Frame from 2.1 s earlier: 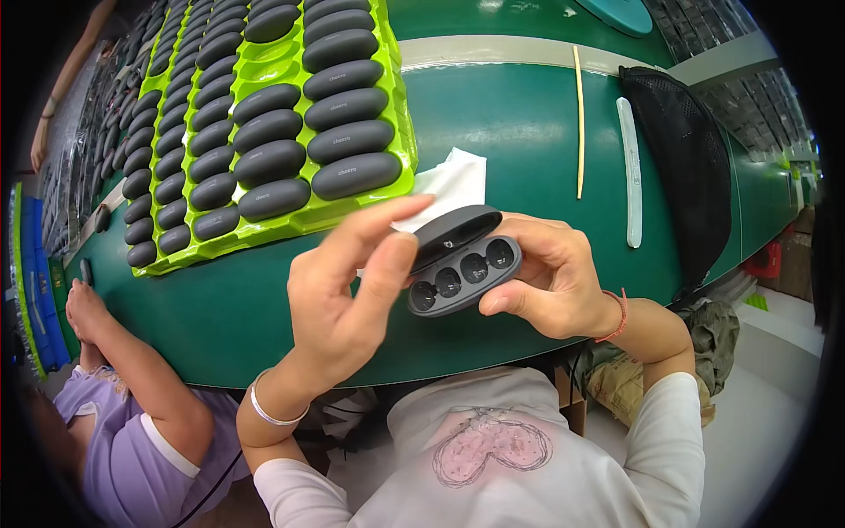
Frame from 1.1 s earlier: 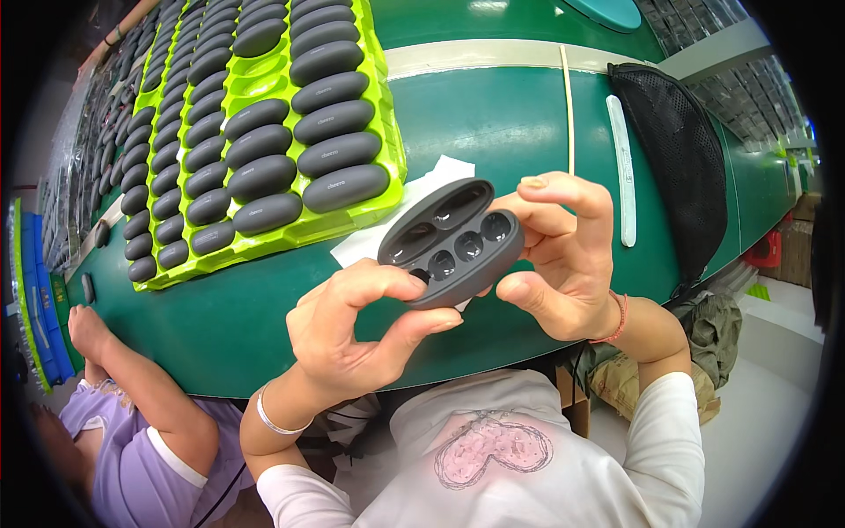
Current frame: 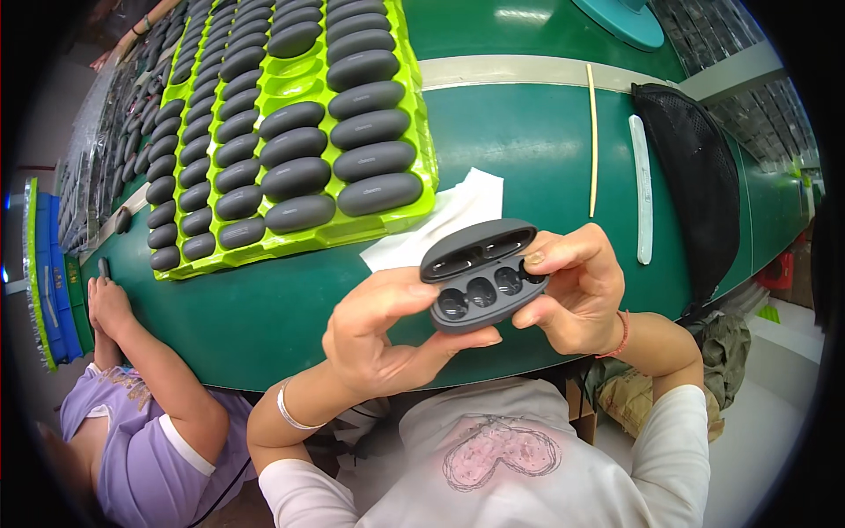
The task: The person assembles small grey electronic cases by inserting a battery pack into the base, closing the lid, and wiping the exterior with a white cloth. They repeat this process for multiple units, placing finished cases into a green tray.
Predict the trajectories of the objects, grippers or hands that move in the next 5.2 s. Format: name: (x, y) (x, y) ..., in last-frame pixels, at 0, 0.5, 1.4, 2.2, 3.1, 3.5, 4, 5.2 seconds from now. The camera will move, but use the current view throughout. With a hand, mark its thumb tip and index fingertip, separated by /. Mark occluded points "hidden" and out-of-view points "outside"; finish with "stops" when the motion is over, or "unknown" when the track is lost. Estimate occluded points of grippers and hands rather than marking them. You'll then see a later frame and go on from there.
grey oval earbud case: (483, 277) (487, 265) (481, 266) (488, 257) (479, 263) (485, 271) (479, 282) (537, 195)
left hand: (488, 340)/(437, 285) (481, 321)/(435, 276) (466, 317)/(410, 216) (469, 293)/(445, 228) (475, 300)/(444, 239) (481, 303)/(457, 251) (457, 284)/(445, 257) (449, 264)/(476, 221)
right hand: (507, 328)/(528, 265) (508, 309)/(536, 241) (511, 283)/(515, 197) (497, 293)/(501, 223) (510, 261)/(487, 224) (533, 238)/(484, 238) (488, 308)/(479, 251) (567, 209)/(541, 160)

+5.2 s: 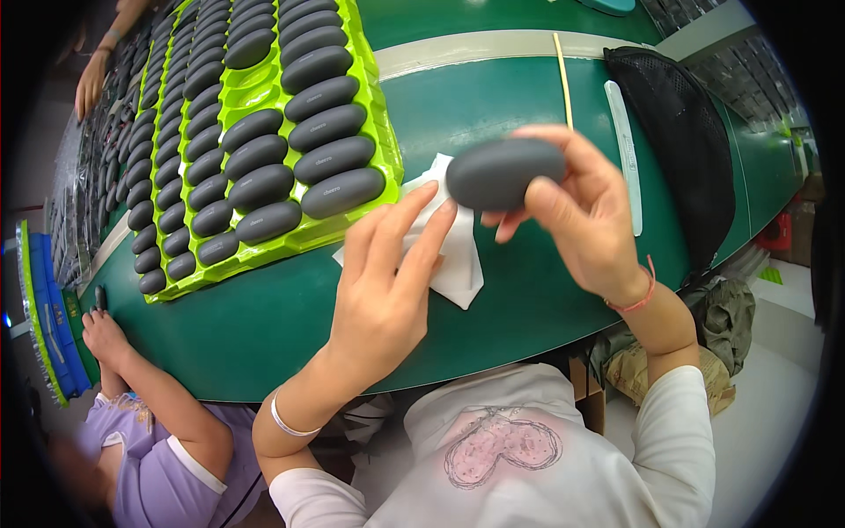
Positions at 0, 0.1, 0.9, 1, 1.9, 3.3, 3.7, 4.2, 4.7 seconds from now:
grey oval earbud case: (504, 174) (519, 144) (491, 190) (472, 218) (462, 247) (476, 202) (470, 207) (467, 244) (479, 248)
white wiping cloth: (442, 240) (442, 229) (436, 269) (447, 271) (435, 285) (412, 272) (412, 280) (407, 222) (403, 218)
left hand: (425, 256)/(444, 209) (425, 254)/(441, 220) (422, 269)/(402, 260) (440, 279)/(414, 267) (427, 279)/(405, 262) (369, 247)/(357, 219) (385, 243)/(378, 220) (415, 286)/(432, 262) (400, 271)/(433, 239)
right hand: (537, 186)/(506, 136) (543, 165)/(523, 116) (506, 221)/(497, 161) (487, 251)/(477, 189) (476, 272)/(454, 215) (517, 203)/(475, 173) (505, 213)/(469, 178) (464, 277)/(449, 220) (479, 277)/(462, 221)

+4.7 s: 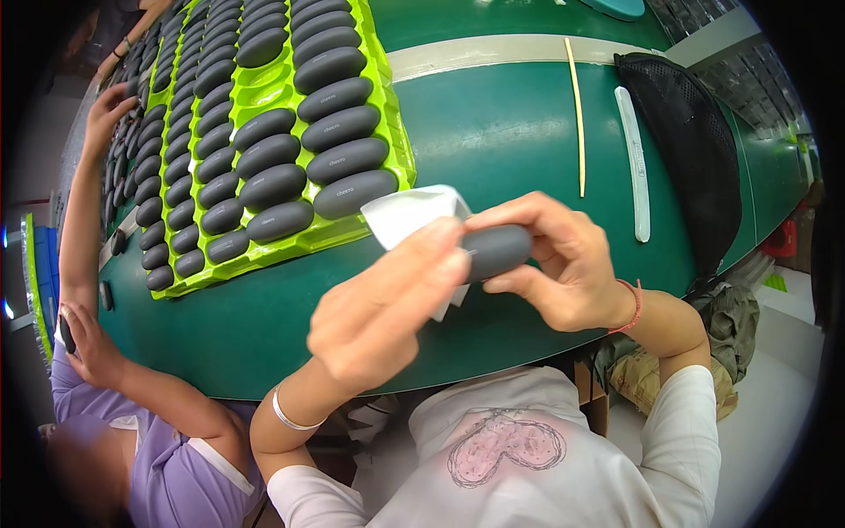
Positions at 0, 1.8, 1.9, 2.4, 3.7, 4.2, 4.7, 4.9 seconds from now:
grey oval earbud case: (488, 252) (263, 102) stops
white wiping cloth: (416, 222) (417, 257) (436, 264) (382, 249) (436, 312) stops
grey earbud case insert with lid and battery: hidden hidden hidden hidden (200, 90) (468, 213) (469, 237) (473, 243)
left hand: (411, 274)/(445, 243) (479, 273)/(465, 267) (503, 288)/(476, 282) (525, 239)/(500, 230) (209, 116)/(194, 74) (469, 253)/(458, 182) (426, 267)/(431, 202) (432, 274)/(438, 205)
right hand: (489, 281)/(474, 226) (259, 95)/(248, 76) (270, 272)/(240, 246) (350, 383)/(290, 352) (455, 231)/(431, 204) (490, 251)/(464, 196) (503, 252)/(474, 197) (509, 256)/(476, 202)

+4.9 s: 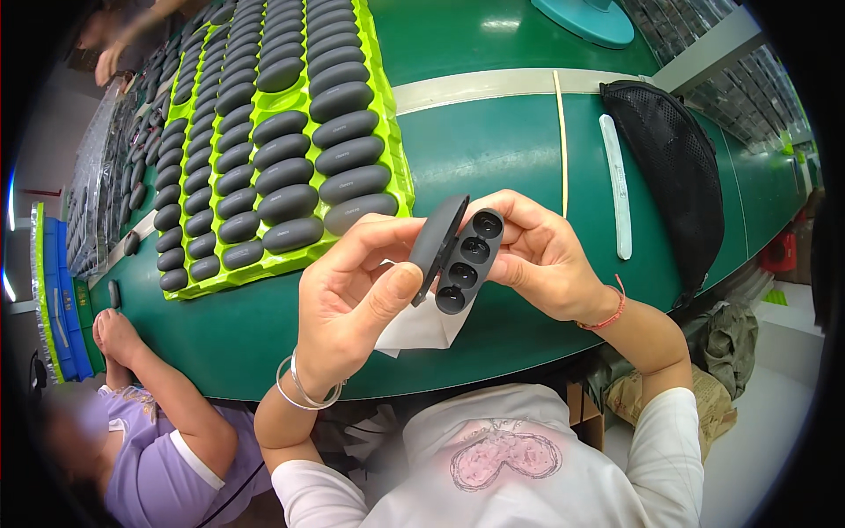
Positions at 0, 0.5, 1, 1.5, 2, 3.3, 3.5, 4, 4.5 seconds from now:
grey earbud case insert with lid and battery: (456, 255) (455, 270) (450, 271) (456, 279) (456, 281) (454, 242) (446, 255) (442, 270) (440, 271)
left hand: (418, 278)/(428, 223) (418, 286)/(432, 232) (418, 278)/(431, 225) (399, 266)/(434, 244) (398, 263)/(426, 264) (445, 281)/(435, 225) (454, 296)/(442, 233) (419, 272)/(431, 259) (418, 267)/(420, 234)
right hand: (487, 267)/(460, 221) (488, 278)/(445, 240) (478, 281)/(439, 240) (476, 297)/(472, 258) (474, 305)/(481, 267) (470, 271)/(480, 233) (474, 277)/(466, 239) (466, 308)/(461, 260) (468, 307)/(467, 275)

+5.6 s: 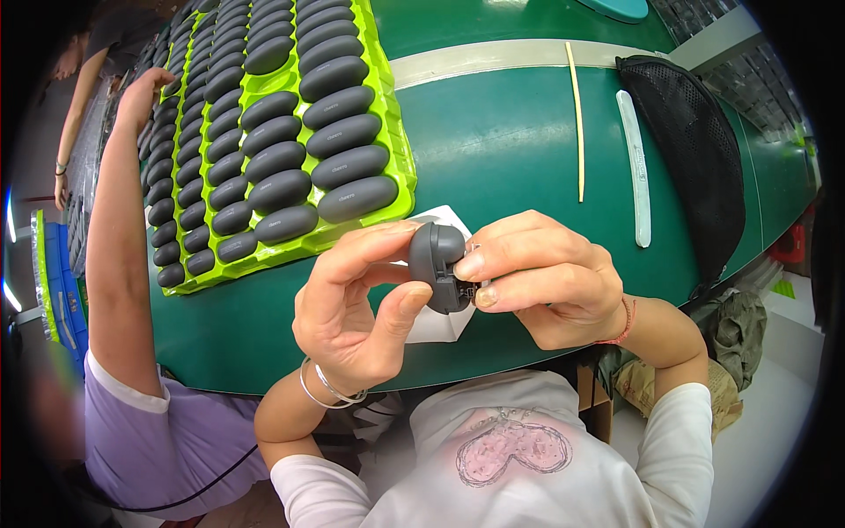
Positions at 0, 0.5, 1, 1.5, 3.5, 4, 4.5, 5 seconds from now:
grey earbud case insert with lid and battery: (441, 267) (455, 271) (456, 270) (442, 253) (447, 250) (449, 261) (445, 266) (457, 265)
left hand: (420, 286)/(393, 226) (423, 267)/(423, 213) (423, 273)/(422, 208) (440, 293)/(404, 212) (436, 280)/(428, 209) (430, 252)/(444, 200) (416, 250)/(445, 209) (442, 276)/(445, 210)
right hand: (488, 291)/(482, 293) (489, 299)/(483, 231) (487, 298)/(481, 236) (484, 274)/(485, 263) (474, 293)/(474, 218) (480, 294)/(475, 227) (481, 284)/(478, 236) (489, 263)/(487, 241)

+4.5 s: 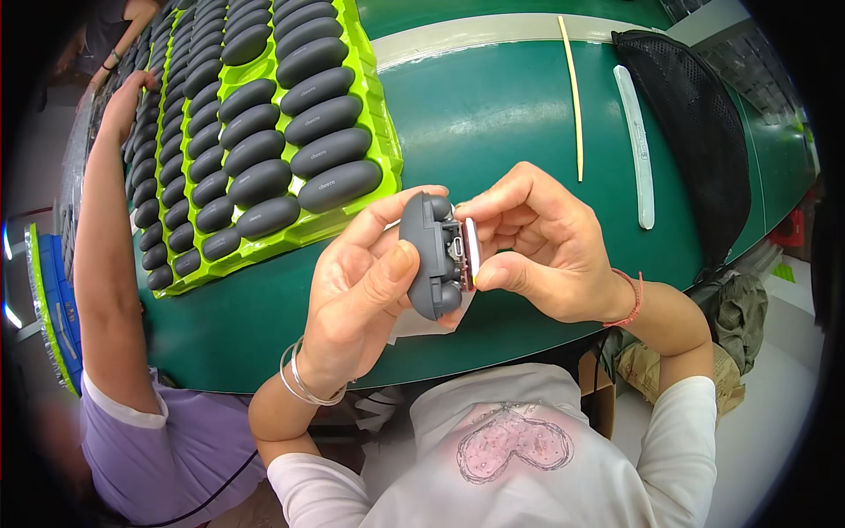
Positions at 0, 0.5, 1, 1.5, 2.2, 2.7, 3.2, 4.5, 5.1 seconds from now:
grey earbud case insert with lid and battery: (436, 255) (448, 253) (446, 249) (481, 284) (516, 312) (537, 283) (538, 273) (525, 275) (525, 275)
left hand: (401, 239)/(434, 192) (430, 266)/(434, 193) (438, 264)/(444, 214) (501, 339)/(493, 252) (520, 354)/(543, 285) (541, 329)/(555, 254) (536, 319)/(552, 251) (526, 323)/(541, 249) (526, 323)/(541, 251)
right hand: (475, 273)/(471, 221) (483, 250)/(481, 226) (501, 211)/(489, 188) (459, 66)/(456, 60) (403, 7)/(396, 7) (215, 191)/(215, 184) (256, 245)/(249, 232) (238, 226)/(218, 229) (231, 245)/(218, 243)

